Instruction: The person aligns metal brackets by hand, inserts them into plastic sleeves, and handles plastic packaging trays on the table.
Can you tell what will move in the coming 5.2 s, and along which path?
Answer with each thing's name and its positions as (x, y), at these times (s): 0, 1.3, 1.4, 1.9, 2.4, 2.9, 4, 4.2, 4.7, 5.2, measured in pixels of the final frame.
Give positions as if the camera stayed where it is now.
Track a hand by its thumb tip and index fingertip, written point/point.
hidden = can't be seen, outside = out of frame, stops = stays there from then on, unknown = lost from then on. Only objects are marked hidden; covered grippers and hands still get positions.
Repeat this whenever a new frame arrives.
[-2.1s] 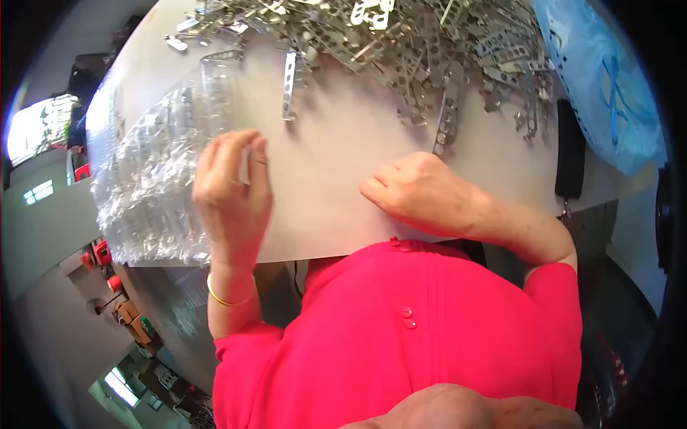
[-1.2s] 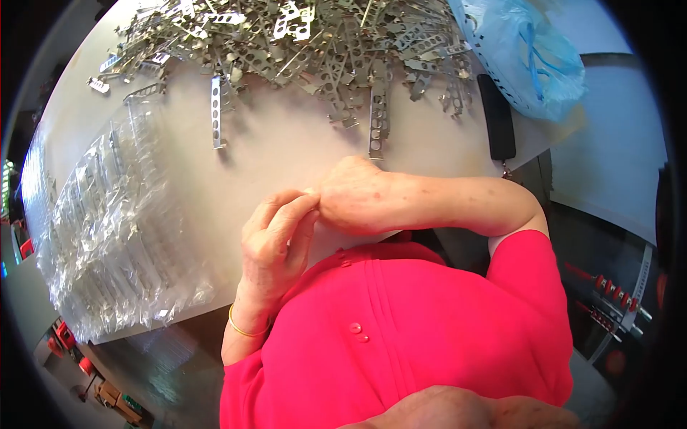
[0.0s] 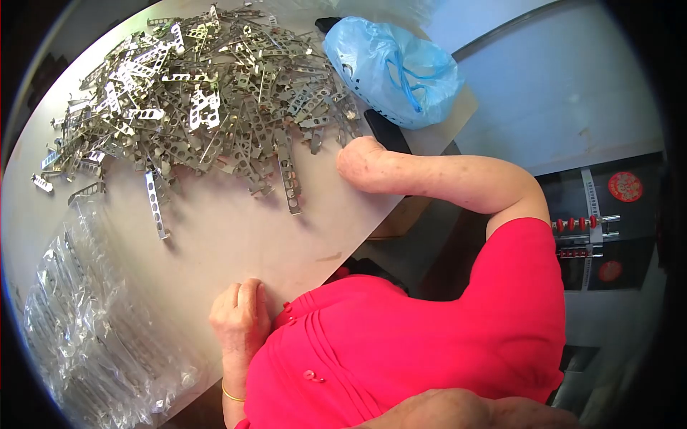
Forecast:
left hand: (260, 287)/(257, 286) (257, 284)/(256, 282) (257, 284)/(256, 283) (255, 285)/(254, 281) (215, 301)/(196, 287) (259, 296)/(222, 265) (258, 289)/(220, 259) (252, 285)/(223, 259) (204, 289)/(207, 293) (236, 246)/(230, 251)
right hand: (369, 171)/(363, 169) (359, 168)/(365, 169) (356, 167)/(364, 168) (343, 206)/(353, 198) (252, 326)/(220, 313) (232, 321)/(200, 309) (237, 320)/(218, 306) (232, 318)/(215, 308) (235, 341)/(208, 333) (233, 335)/(205, 326)

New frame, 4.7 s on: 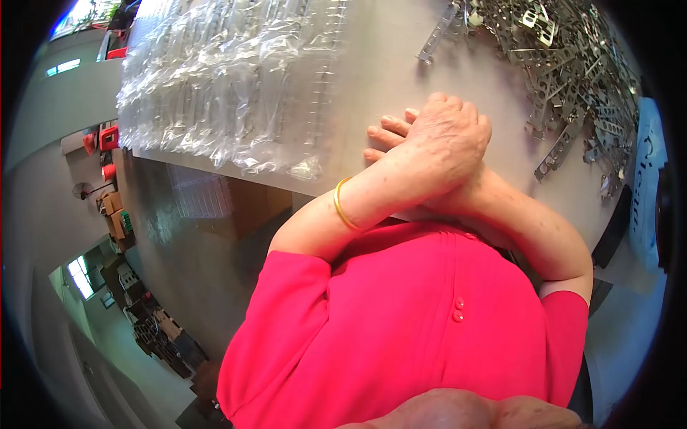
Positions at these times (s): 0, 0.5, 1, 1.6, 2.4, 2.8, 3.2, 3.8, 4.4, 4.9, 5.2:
perforated metal bracket: hidden hidden hidden hidden (528, 55) (527, 66) (526, 52) (513, 105) (523, 122) (529, 112) (526, 109)
left hand: (415, 131)/(412, 137) (479, 138)/(469, 134) (478, 121)/(456, 123) (474, 88)/(446, 112) (480, 103)/(447, 123) (482, 106)/(447, 125) (482, 105)/(448, 124) (496, 129)/(498, 129) (494, 138)/(498, 139) (482, 113)/(486, 101) (475, 103)/(479, 93)
right hand: (390, 195)/(378, 163) (394, 189)/(379, 156) (392, 187)/(384, 159) (477, 151)/(477, 146) (542, 62)/(541, 61) (542, 70)/(544, 71) (540, 68)/(542, 62) (531, 93)/(525, 99) (553, 117)/(543, 85) (569, 115)/(567, 89) (565, 119)/(566, 92)

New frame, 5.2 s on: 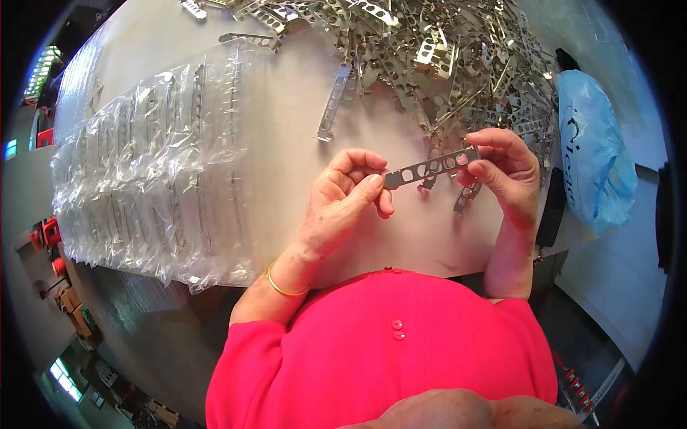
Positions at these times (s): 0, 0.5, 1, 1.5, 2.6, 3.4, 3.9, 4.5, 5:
perforated metal bracket: (432, 168) (430, 166) (428, 163) (426, 160) (420, 171) (401, 176) (367, 186) stops
perforated metal bracket: hidden hidden hidden (454, 112) (454, 112) (454, 112) (454, 112) (451, 117) (423, 171)
left hand: (379, 178)/(382, 164) (379, 179)/(380, 163) (378, 175)/(379, 159) (375, 169)/(382, 154) (365, 161)/(373, 166) (374, 170)/(402, 175) (371, 168)/(380, 194) (370, 169)/(374, 196) (372, 171)/(385, 183)
right hand: (473, 164)/(472, 135) (475, 164)/(476, 138) (474, 166)/(475, 140) (473, 168)/(473, 141) (481, 155)/(474, 161) (420, 230)/(426, 226) (424, 201)/(428, 198) (470, 113)/(459, 107) (434, 187)/(425, 177)

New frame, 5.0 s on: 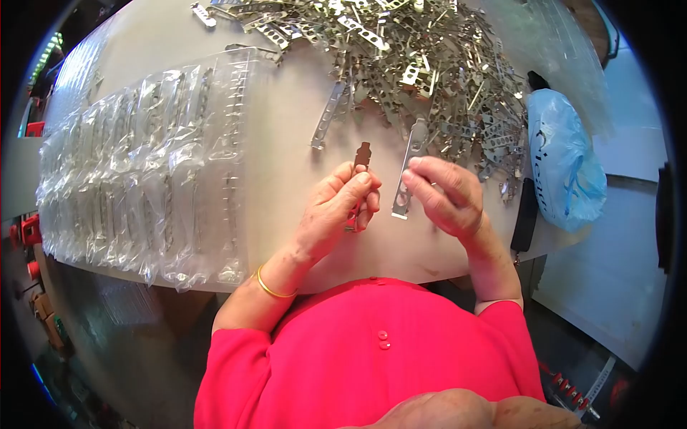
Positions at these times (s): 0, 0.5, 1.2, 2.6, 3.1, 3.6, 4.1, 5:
perforated metal bracket: (410, 169) (385, 182) (383, 182) (380, 185) (379, 185) (381, 185) (390, 185) (401, 178)
left hand: (364, 173)/(375, 184) (375, 185)/(378, 183) (374, 182)/(381, 180) (386, 193)/(376, 187) (383, 186)/(378, 185) (388, 195)/(383, 181) (374, 179)/(369, 174) (371, 178)/(380, 167)
right hand: (418, 187)/(411, 176) (399, 196)/(389, 189) (400, 175)/(401, 161) (391, 185)/(380, 169) (394, 177)/(375, 164) (392, 189)/(373, 173) (396, 182)/(394, 174) (405, 171)/(404, 165)

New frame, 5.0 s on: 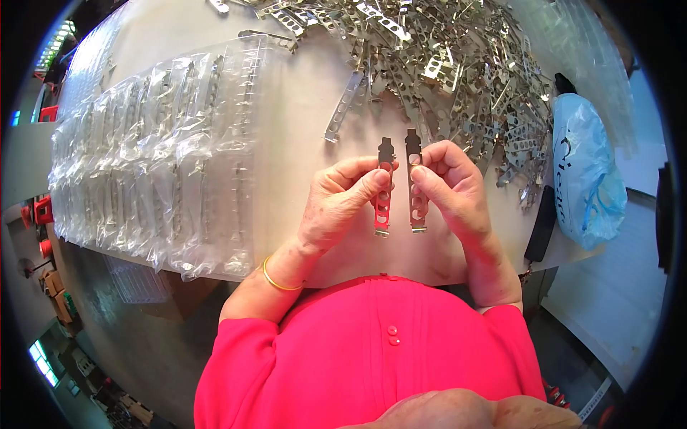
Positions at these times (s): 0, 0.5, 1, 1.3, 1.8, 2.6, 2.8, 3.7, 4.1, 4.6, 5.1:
perforated metal bracket: (415, 180) (409, 188) (407, 188) (405, 190) (406, 190) (407, 184) (401, 190) (408, 181) (404, 177) (399, 183) (399, 184)
left hand: (384, 178)/(395, 165) (388, 175)/(393, 173) (389, 172)/(395, 183) (388, 171)/(394, 186) (388, 174)/(394, 186) (388, 177)/(395, 188) (391, 180)/(402, 187) (382, 178)/(382, 160) (384, 177)/(373, 143) stops
right hand: (421, 172)/(421, 165) (414, 180)/(412, 173) (410, 182)/(410, 175) (410, 183)/(410, 176) (410, 183)/(410, 176) (411, 179)/(411, 173) (406, 181)/(404, 178) (412, 192)/(411, 193) (409, 184)/(412, 187) (404, 190)/(406, 192) (404, 190)/(406, 192)

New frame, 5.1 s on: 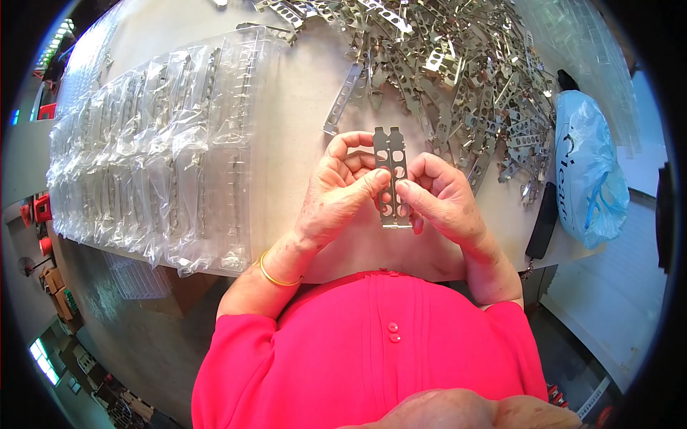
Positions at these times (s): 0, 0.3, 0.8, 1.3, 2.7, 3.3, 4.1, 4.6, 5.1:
left hand: (386, 172)/(376, 138) (386, 173)/(376, 139) (386, 173)/(376, 139) (388, 175)/(377, 140) (383, 171)/(377, 144) (385, 170)/(373, 150) (384, 170)/(370, 134) (390, 177)/(387, 151) (391, 182)/(397, 172)
right hand: (404, 184)/(406, 186) (405, 185)/(407, 187) (404, 185)/(406, 187) (405, 186)/(407, 190) (403, 189)/(408, 191) (409, 184)/(411, 184) (401, 187)/(403, 191) (398, 186)/(391, 201) (403, 191)/(394, 202)

